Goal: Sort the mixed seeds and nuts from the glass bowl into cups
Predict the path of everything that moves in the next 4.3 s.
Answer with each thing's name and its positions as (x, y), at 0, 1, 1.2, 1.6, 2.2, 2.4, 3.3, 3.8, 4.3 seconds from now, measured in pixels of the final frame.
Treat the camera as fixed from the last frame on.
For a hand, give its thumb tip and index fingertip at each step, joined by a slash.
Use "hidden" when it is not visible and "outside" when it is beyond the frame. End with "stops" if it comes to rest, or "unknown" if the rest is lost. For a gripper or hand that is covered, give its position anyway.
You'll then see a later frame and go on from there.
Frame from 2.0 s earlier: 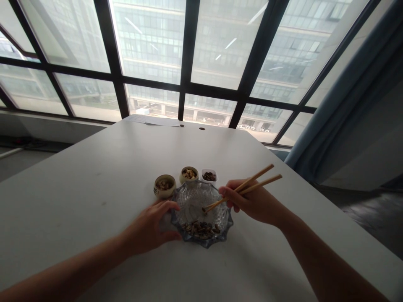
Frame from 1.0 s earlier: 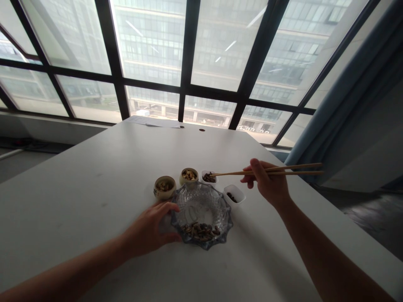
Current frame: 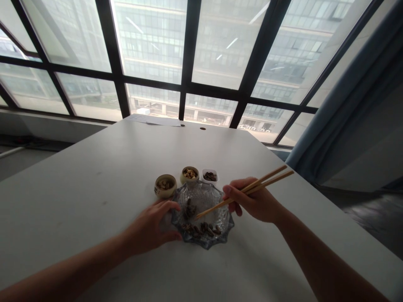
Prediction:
pair of wooden chopsticks: (242, 193) (230, 195) (229, 197) (229, 199) (250, 176) (258, 183) (234, 195) (233, 194) (243, 181)
small dark seed: hidden (187, 198) (186, 199) (184, 199) (200, 178) (211, 170) hidden hidden hidden
small dark seed: hidden hidden hidden hidden hidden hidden hidden (190, 205) (194, 198)
right hand: (219, 191)/(225, 207) (210, 191)/(215, 204) (209, 193)/(213, 204) (207, 197)/(211, 207) (235, 166)/(231, 177) (233, 173)/(233, 182) (213, 190)/(217, 204) (214, 188)/(216, 203) (234, 167)/(230, 183)

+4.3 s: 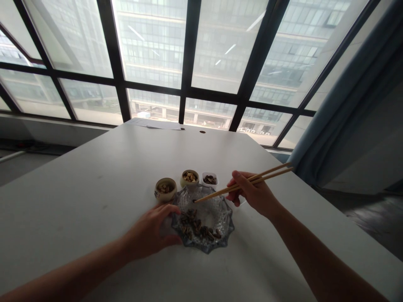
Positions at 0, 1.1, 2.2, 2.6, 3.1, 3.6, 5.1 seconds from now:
pair of wooden chopsticks: (242, 185) (276, 175) (244, 188) (230, 200) (229, 200) (248, 180) (232, 204)
small dark seed: (194, 201) (235, 196) hidden hidden hidden hidden hidden
small dark seed: hidden hidden hidden (187, 206) (188, 205) (202, 196) hidden
right hand: (233, 171)/(230, 187) (252, 165)/(257, 185) (224, 180)/(224, 195) (209, 197)/(215, 211) (208, 198)/(213, 211) (241, 166)/(237, 181) (209, 202)/(218, 217)

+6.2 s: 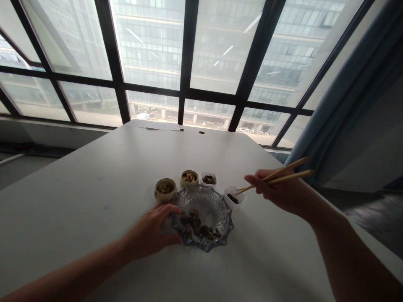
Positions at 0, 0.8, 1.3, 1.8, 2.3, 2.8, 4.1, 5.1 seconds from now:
pair of wooden chopsticks: (272, 180) (233, 200) (231, 203) (257, 178) (282, 174) (234, 195) (287, 179) (239, 205)
small dark seed: hidden hidden (188, 223) (208, 200) hidden hidden hidden hidden
right hand: (248, 178)/(260, 193) (211, 198)/(218, 214) (206, 198)/(215, 217) (239, 166)/(238, 184) (245, 166)/(246, 182) (208, 190)/(219, 208) (248, 176)/(253, 193) (213, 208)/(221, 218)

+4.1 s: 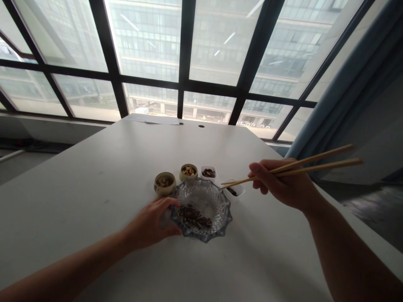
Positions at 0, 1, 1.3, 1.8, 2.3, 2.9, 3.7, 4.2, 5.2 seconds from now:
pair of wooden chopsticks: (285, 170) (237, 197) (236, 195) (237, 193) (239, 194) (239, 188) (279, 171) (233, 190) (236, 193)
right hand: (246, 168)/(252, 185) (211, 201)/(219, 210) (212, 198)/(224, 211) (212, 198)/(225, 209) (213, 194)/(226, 210) (215, 189)/(225, 202) (246, 167)/(255, 182) (209, 190)/(218, 203) (211, 196)/(222, 207)

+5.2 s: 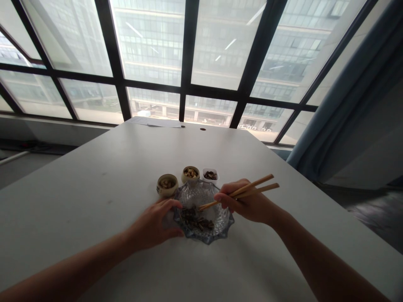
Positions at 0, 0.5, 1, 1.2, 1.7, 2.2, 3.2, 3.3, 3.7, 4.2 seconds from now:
pair of wooden chopsticks: (237, 195) (239, 194) (242, 192) (241, 195) (241, 196) (280, 180) (272, 170) (272, 168) (273, 166) (246, 196)
small dark seed: hidden hidden (204, 210) (204, 211) (205, 210) (221, 188) (234, 194) (234, 191) hidden hidden
right hand: (213, 197)/(224, 209) (216, 195)/(228, 209) (218, 194)/(230, 208) (216, 196)/(229, 209) (217, 196)/(230, 210) (245, 177)/(252, 193) (248, 162)/(254, 179) (250, 160)/(255, 177) (257, 154)/(259, 170) (222, 200)/(236, 211)

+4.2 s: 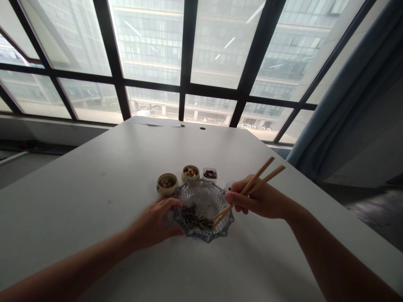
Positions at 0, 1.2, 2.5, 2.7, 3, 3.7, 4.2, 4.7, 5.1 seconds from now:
pair of wooden chopsticks: (246, 194) (253, 180) (244, 198) (243, 200) (243, 196) (270, 178) (256, 193) (249, 195) (244, 197)
small dark seed: hidden hidden hidden hidden (202, 210) (232, 188) hidden hidden hidden
right hand: (222, 198)/(236, 209) (231, 175)/(233, 189) (218, 205)/(223, 212) (216, 208)/(222, 215) (218, 202)/(225, 212) (241, 177)/(254, 191) (232, 194)/(243, 207) (225, 199)/(237, 211) (219, 203)/(234, 213)

